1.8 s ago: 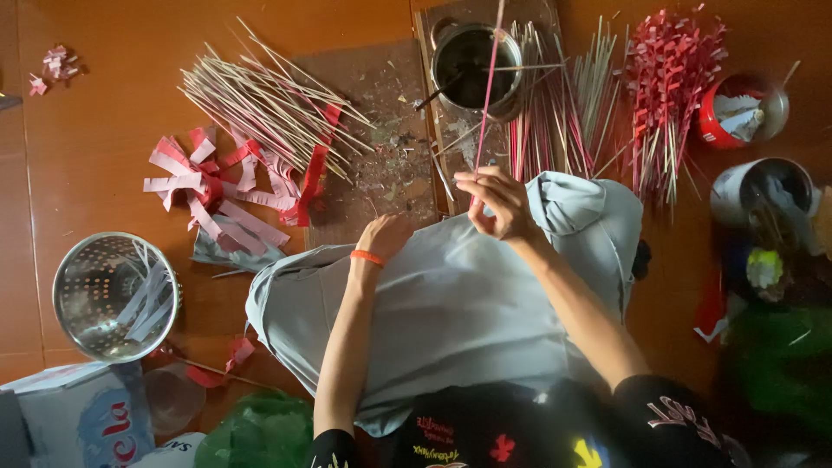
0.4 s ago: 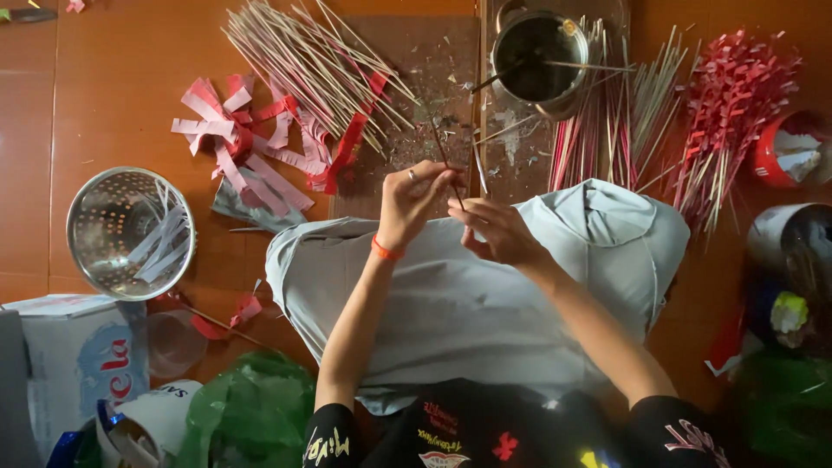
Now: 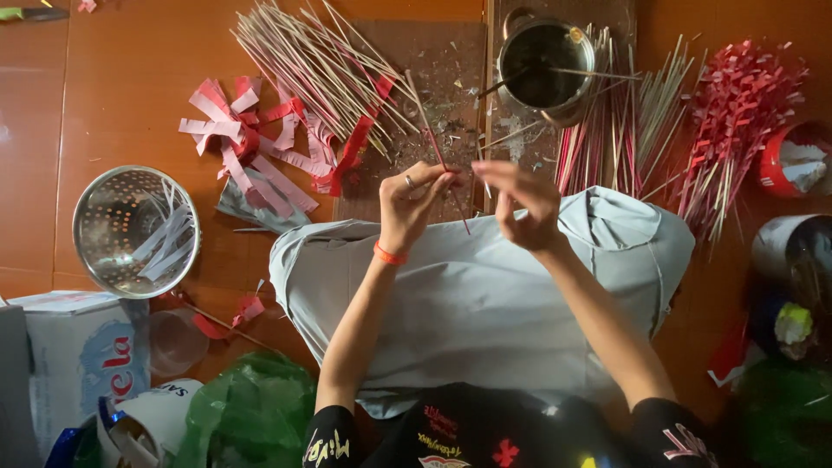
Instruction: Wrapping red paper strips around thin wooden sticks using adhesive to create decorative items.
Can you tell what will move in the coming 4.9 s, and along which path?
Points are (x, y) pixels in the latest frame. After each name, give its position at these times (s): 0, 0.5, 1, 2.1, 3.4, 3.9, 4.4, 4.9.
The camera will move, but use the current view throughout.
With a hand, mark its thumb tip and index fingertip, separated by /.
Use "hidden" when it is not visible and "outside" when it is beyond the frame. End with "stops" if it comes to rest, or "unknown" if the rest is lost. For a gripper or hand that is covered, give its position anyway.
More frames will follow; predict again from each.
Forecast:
thin wooden stick: (438, 151) (455, 158) (516, 148) (477, 156) (491, 154) (447, 154) (407, 154) (385, 113)
red fringed paper strip: (356, 138) (356, 138) (352, 146) (440, 168) (460, 153) (362, 175) (372, 147) (372, 137)
pink fringed paper strip: hidden hidden hidden hidden (419, 143) (360, 129) (304, 116) (353, 137)
left hand: (448, 176)/(454, 169) (454, 185)/(450, 179) (363, 158)/(351, 155) (435, 176)/(425, 160) (412, 156)/(421, 152) (224, 158)/(251, 158) (304, 142)/(308, 137) (341, 161)/(341, 153)
right hand: (495, 192)/(479, 182) (458, 164)/(447, 157) (516, 139)/(505, 130) (459, 168)/(465, 161) (469, 164)/(476, 157) (365, 161)/(364, 167) (392, 125)/(375, 146) (381, 111)/(365, 132)

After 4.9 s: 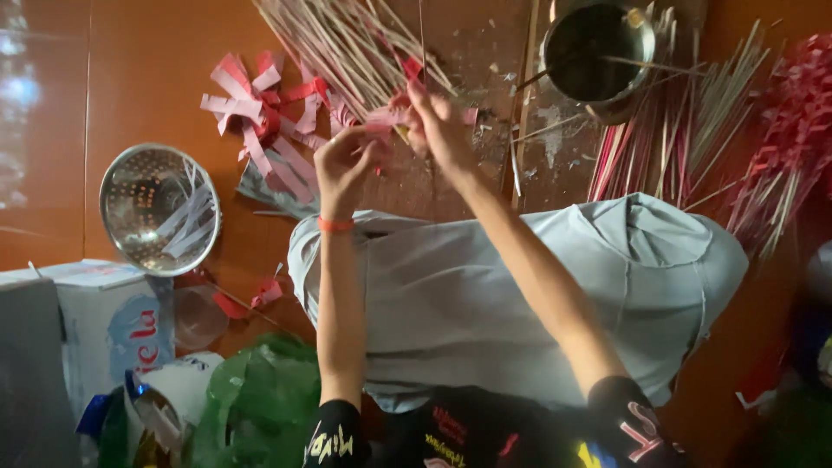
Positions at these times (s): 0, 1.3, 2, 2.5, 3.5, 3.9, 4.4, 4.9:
thin wooden stick: (422, 91) (500, 154) (501, 160) (511, 155) (501, 163) (500, 157) (495, 161) (498, 167)
red fringed paper strip: (408, 120) (448, 161) (463, 153) (444, 155) (433, 144) stops
pink fringed paper strip: (387, 118) (431, 114) stops
left hand: (372, 143)/(372, 134) (432, 140)/(440, 133) (458, 159)/(459, 139) (432, 145)/(434, 136) (422, 142)/(429, 134) (427, 148)/(425, 148) (425, 143)/(423, 140) (428, 143)/(432, 137)
right hand: (419, 89)/(398, 110) (461, 156)/(457, 139) (462, 156)/(462, 150) (481, 154)/(477, 128) (480, 161)/(481, 155) stops

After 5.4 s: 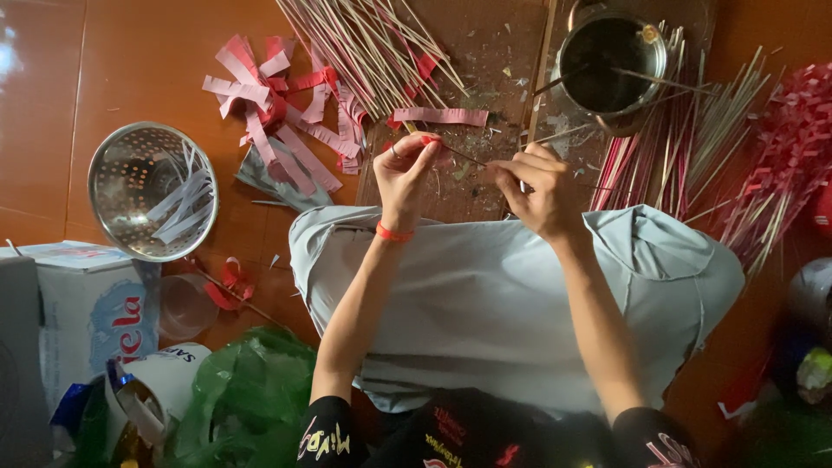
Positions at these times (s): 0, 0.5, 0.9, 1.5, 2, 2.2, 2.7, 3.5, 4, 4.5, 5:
thin wooden stick: (502, 172) (502, 174) (500, 176) (500, 179) (522, 211) stops
red fringed paper strip: (435, 144) (435, 142) (434, 143) (438, 152) (447, 153) (447, 152) (452, 155) (456, 157) (448, 151) (447, 154) (450, 160)
left hand: (432, 145)/(434, 139) (436, 147)/(439, 139) (430, 144)/(436, 135) (437, 148)/(442, 143) (445, 158)/(450, 153) (444, 157)/(450, 151) (449, 158)/(455, 148) (452, 157)/(455, 150) (447, 155)/(451, 150) (447, 157)/(449, 149) (448, 162)/(453, 157)
right hand: (492, 170)/(492, 166) (489, 172)/(487, 166) (486, 178)/(485, 167) (488, 180)/(481, 167) (473, 172)/(461, 152) (473, 171)/(461, 153) (478, 168)/(468, 152) (478, 167)/(472, 151) (475, 173)/(465, 151) (477, 173)/(463, 157) (470, 175)/(466, 160)

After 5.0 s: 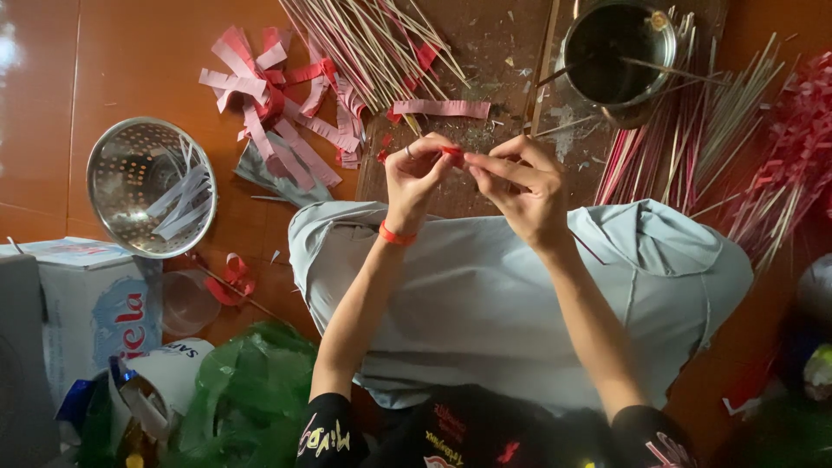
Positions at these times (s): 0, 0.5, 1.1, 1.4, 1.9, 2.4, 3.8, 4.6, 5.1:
thin wooden stick: (525, 204) (526, 203) (521, 203) (522, 207) (523, 206) (523, 203) (474, 162) (476, 152) (476, 149)
red fringed paper strip: (452, 153) (458, 152) (462, 152) (453, 160) (448, 150) (457, 150) (407, 128) (421, 123) (431, 126)
left hand: (451, 155)/(455, 150) (457, 160)/(459, 148) (450, 155)/(450, 152) (452, 162)/(452, 157) (451, 159)/(449, 154) (457, 161)/(458, 139) (419, 139)/(425, 140) (435, 142)/(445, 141) (450, 147)/(455, 145)
right hand: (473, 170)/(469, 155) (480, 162)/(479, 149) (475, 170)/(470, 147) (473, 169)/(467, 153) (468, 164)/(468, 149) (475, 160)/(469, 147) (486, 175)/(480, 163) (485, 166)/(479, 160) (494, 164)/(487, 154)

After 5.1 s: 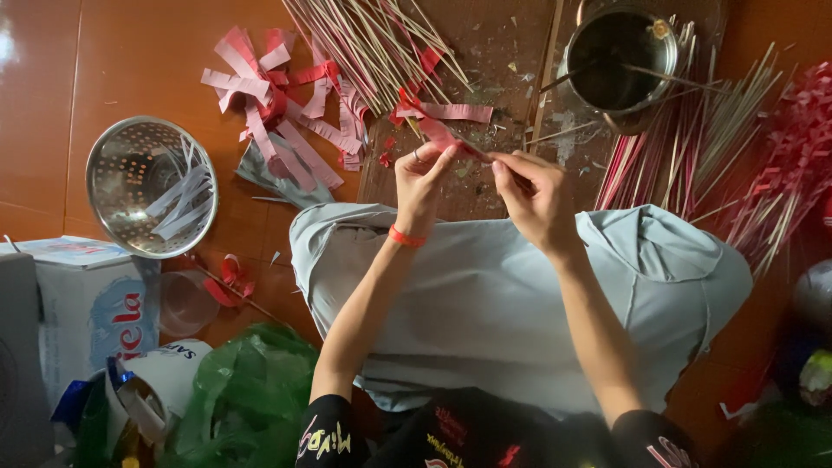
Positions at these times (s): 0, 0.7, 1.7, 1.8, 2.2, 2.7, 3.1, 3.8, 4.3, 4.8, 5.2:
thin wooden stick: (478, 153) (473, 153) (449, 145) (449, 144) (449, 138) (449, 138) (448, 136) (440, 131) (432, 124) (425, 123) (424, 116)
red fringed paper strip: (434, 130) (433, 127) (411, 120) (411, 120) (419, 120) (419, 119) (422, 121) (410, 112) (405, 103) stops
left hand: (453, 151)/(458, 150) (453, 151)/(459, 146) (434, 140)/(440, 138) (434, 141)/(439, 138) (442, 143)/(441, 127) (446, 149)/(450, 142) (454, 147)/(459, 145) (449, 145)/(454, 142) (443, 139)/(450, 140) (446, 141)/(450, 137) (449, 143)/(452, 135)

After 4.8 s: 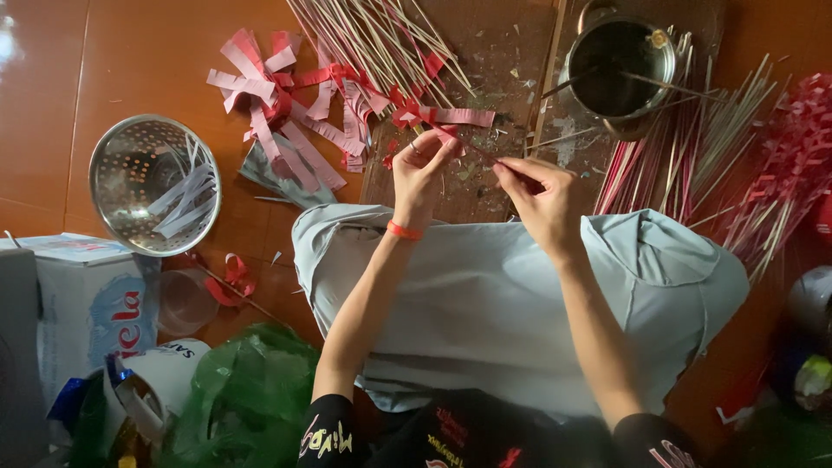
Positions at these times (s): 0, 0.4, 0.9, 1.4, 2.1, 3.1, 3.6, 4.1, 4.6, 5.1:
thin wooden stick: (429, 125) (427, 118) (424, 121) (433, 137) (430, 135) (431, 140) (438, 143) (432, 133) stops
red fringed paper strip: (406, 109) (407, 105) (397, 106) (401, 124) (402, 128) (403, 130) (409, 137) (391, 122) (398, 135) (394, 131)
right hand: (501, 167)/(500, 159) (502, 167)/(501, 160) (502, 168)/(504, 157) (512, 163)/(515, 155) (632, 58)/(615, 73) (560, 140)/(535, 119) (492, 171)/(478, 144) (514, 153)/(510, 142) (516, 151)/(513, 137) (509, 157)/(504, 143)

